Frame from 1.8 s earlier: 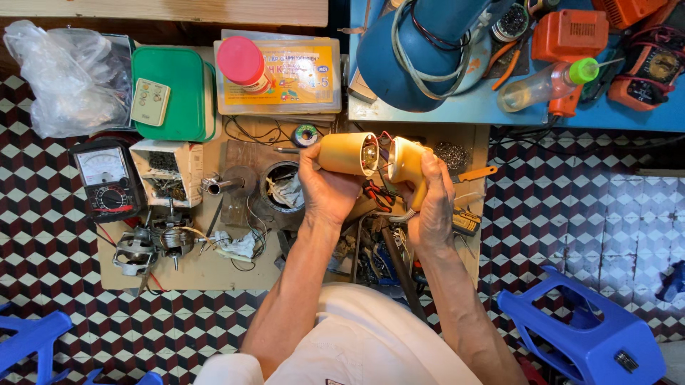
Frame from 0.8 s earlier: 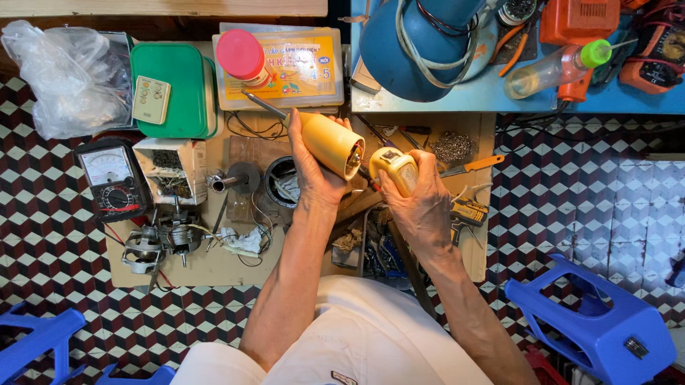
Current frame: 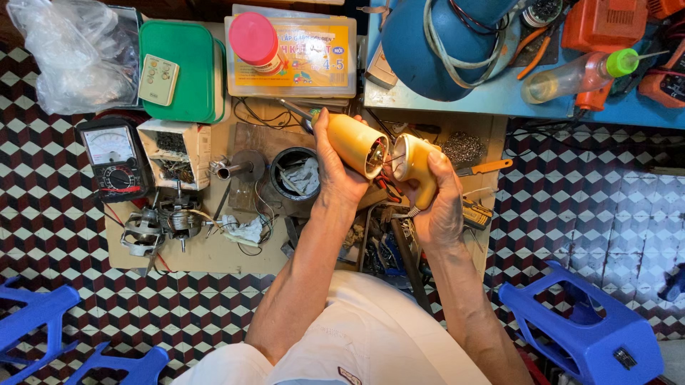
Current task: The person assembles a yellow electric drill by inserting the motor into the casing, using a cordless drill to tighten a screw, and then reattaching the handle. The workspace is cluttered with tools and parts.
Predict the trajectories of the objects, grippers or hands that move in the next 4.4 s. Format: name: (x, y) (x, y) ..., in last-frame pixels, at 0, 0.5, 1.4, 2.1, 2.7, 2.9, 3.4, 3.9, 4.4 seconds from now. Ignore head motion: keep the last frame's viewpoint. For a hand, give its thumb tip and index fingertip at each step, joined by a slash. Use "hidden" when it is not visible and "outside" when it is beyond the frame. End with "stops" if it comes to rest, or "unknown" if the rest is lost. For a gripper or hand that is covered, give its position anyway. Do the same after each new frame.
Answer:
yellow motor casing with metal shaft: (354, 143) (353, 145) (354, 144) (350, 143) (358, 143) (358, 144) (359, 139) (353, 125) (345, 126)
yellow tool handle housing: (415, 166) (408, 166) (410, 157) (402, 166) (414, 168) (411, 169) (413, 159) (406, 141) (392, 138)
left hand: (320, 110)/(347, 118) (316, 115)/(343, 122) (329, 116)/(348, 122) (331, 118)/(351, 119) (349, 123)/(355, 121) (346, 124)/(354, 121) (349, 122)/(349, 116) (342, 108)/(341, 102) (327, 108)/(349, 106)
right hand: (437, 157)/(420, 145) (429, 158)/(415, 146) (403, 161)/(427, 153) (400, 166)/(413, 148) (407, 169)/(416, 152) (403, 171)/(414, 153) (408, 155)/(407, 142) (402, 137)/(399, 125) (388, 131)/(394, 129)

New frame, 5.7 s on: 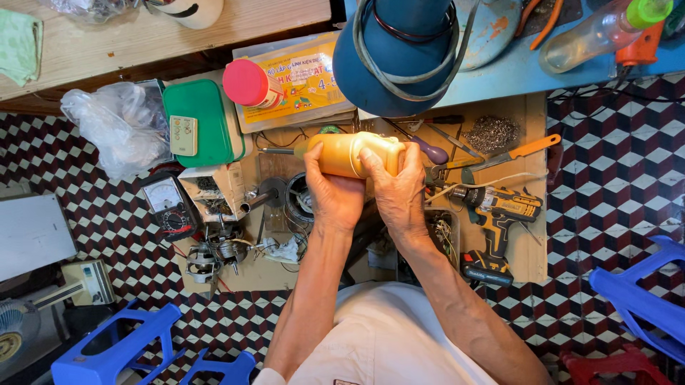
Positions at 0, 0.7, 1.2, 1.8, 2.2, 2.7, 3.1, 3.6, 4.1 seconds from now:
yellow motor casing with metal shaft: (334, 154) (333, 155) (333, 153) (318, 156) (314, 157) (319, 152) (324, 153) (320, 156) (338, 169)
yellow tool handle housing: (378, 156) (375, 157) (384, 157) (381, 167) (377, 167) (381, 164) (384, 165) (367, 176) (370, 201)
left hand: (313, 144)/(334, 136) (312, 138)/(335, 135) (314, 139)/(334, 134) (312, 146)/(325, 136) (308, 148)/(323, 137) (312, 140)/(328, 131) (314, 139)/(332, 129) (299, 140)/(333, 131) (306, 157)/(349, 146)
right hand: (365, 152)/(382, 146) (365, 153)/(380, 146) (373, 156)/(382, 144) (373, 170)/(377, 148) (368, 171)/(370, 150) (371, 165)/(379, 147) (374, 164)/(385, 147) (356, 179)/(373, 164) (358, 214)/(376, 186)

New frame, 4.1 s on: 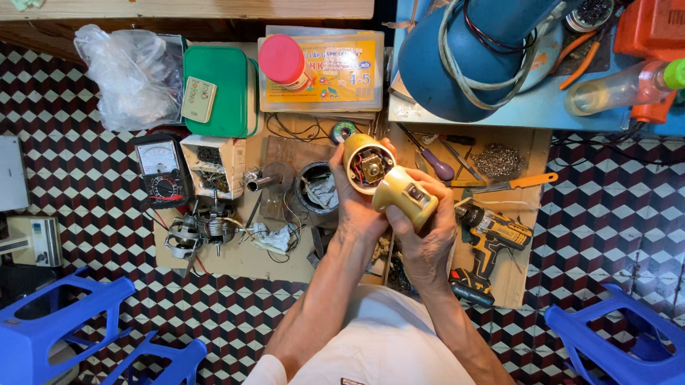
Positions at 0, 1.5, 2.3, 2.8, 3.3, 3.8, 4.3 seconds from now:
yellow motor casing with metal shaft: (367, 163) (393, 165) (397, 164) (397, 166) (398, 163) stops
yellow tool handle housing: (406, 198) (433, 189) (452, 191) (446, 191) (454, 197) (462, 198) (463, 196)
left hand: (338, 144)/(381, 142) (361, 149)/(390, 146) (368, 149)/(399, 146) (365, 151)/(393, 145) (371, 152)/(400, 146) (376, 155)/(399, 149) (377, 155)/(401, 149)
right hand: (392, 209)/(413, 185) (451, 194)/(445, 163) (485, 189)/(461, 166) (474, 189)/(454, 164) (488, 195)/(465, 172) (493, 194)/(461, 172) (495, 193)/(462, 171)

